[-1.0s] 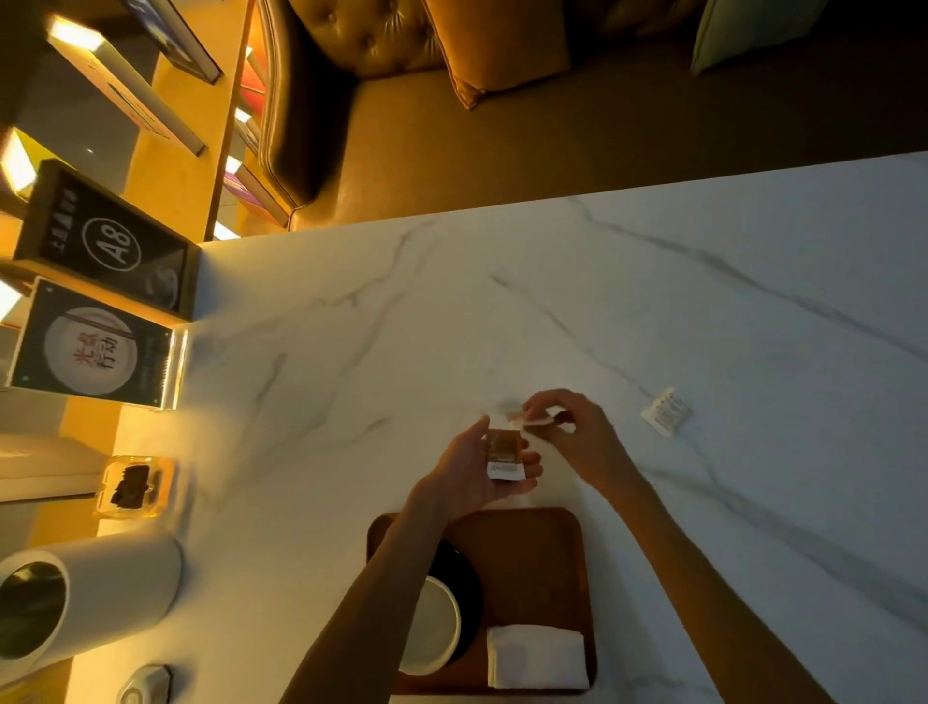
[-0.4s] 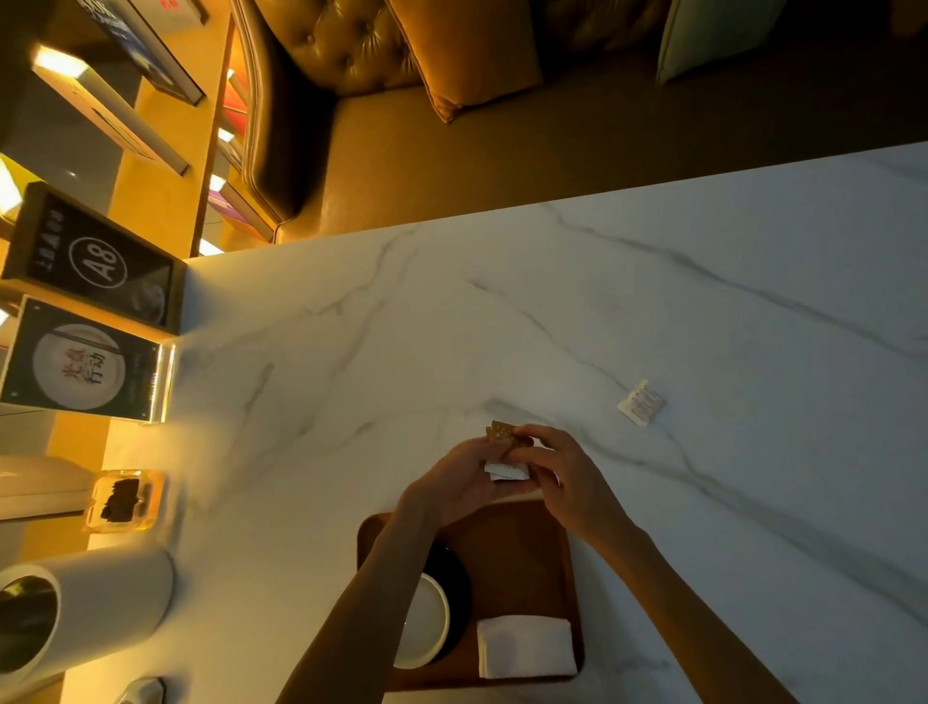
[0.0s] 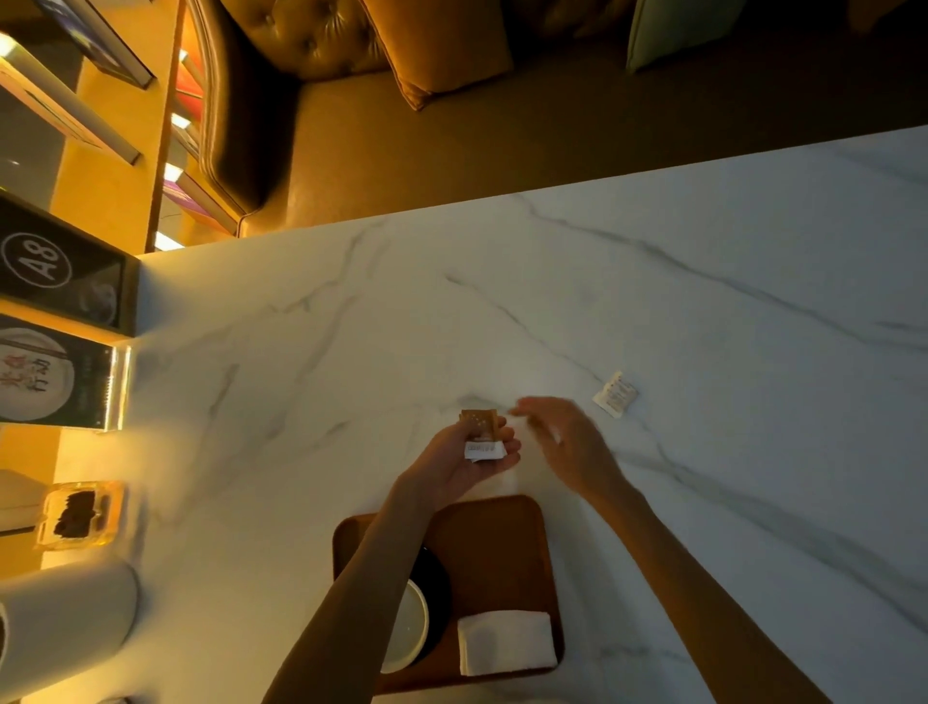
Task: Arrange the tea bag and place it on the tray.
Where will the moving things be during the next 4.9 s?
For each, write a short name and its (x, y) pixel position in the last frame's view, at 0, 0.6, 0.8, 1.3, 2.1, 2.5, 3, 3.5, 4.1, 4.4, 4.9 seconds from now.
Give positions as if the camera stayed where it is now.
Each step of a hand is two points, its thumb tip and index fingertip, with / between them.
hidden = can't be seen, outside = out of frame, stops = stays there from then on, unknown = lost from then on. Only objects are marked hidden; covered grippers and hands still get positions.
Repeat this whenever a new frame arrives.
stack of brown and white tea bags: (481, 435) (465, 444) (472, 439) (484, 422) (479, 382) (480, 377) (481, 412) (495, 548) (512, 634) (507, 600) (497, 553)
brown and white tea bag: (615, 393) (561, 402) (500, 412) hidden hidden hidden hidden hidden hidden hidden hidden
left hand: (491, 426)/(507, 428) (467, 438)/(485, 435) (488, 428)/(489, 427) (484, 436)/(497, 428) (469, 391)/(476, 370) (473, 389)/(474, 365) (458, 408)/(465, 397) (469, 540)/(479, 525) (479, 629)/(480, 605) (478, 593)/(478, 574) (465, 544)/(467, 531)
right hand: (537, 420)/(515, 407) (558, 391)/(559, 382) (514, 413)/(516, 401) (492, 420)/(490, 390) (494, 381)/(492, 359) (481, 390)/(499, 350) (492, 399)/(489, 387) (522, 529)/(508, 508) (540, 619)/(533, 590) (536, 588)/(533, 565) (529, 544)/(521, 527)

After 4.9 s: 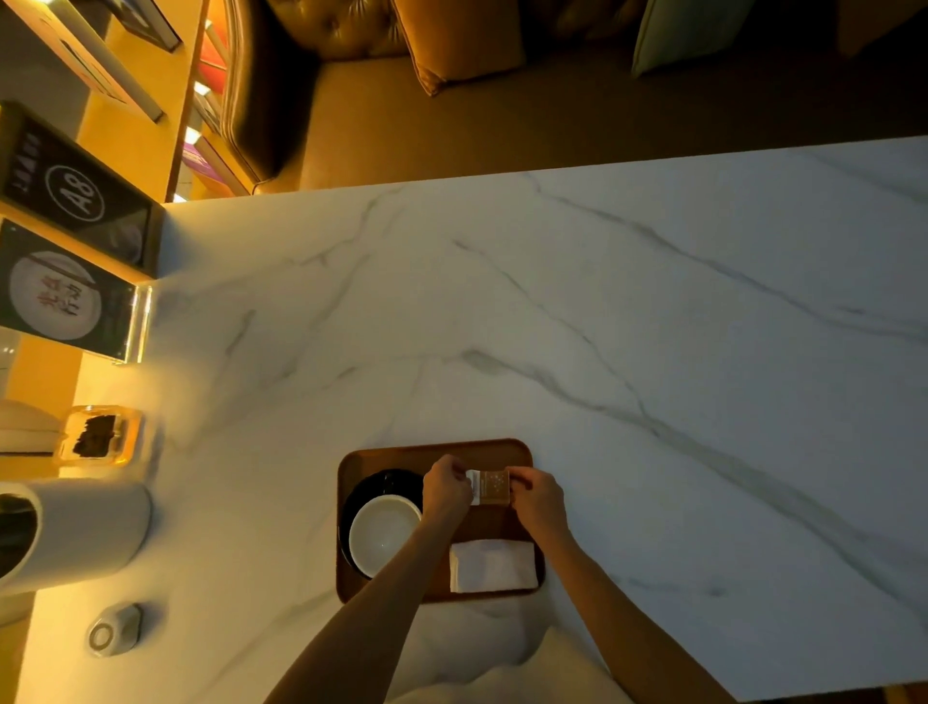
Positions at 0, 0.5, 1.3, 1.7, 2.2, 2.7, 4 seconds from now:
left hand: (460, 478)/(462, 469) (466, 486)/(469, 482) (471, 496)/(486, 493) (469, 498)/(480, 487) (464, 480)/(460, 455) (346, 538)/(346, 530) (354, 548)/(363, 535)
right hand: (518, 480)/(512, 467) (522, 489)/(517, 467) (509, 490)/(501, 476) (516, 502)/(508, 475) (521, 494)/(518, 474) (431, 524)/(431, 507) (417, 534)/(424, 512)

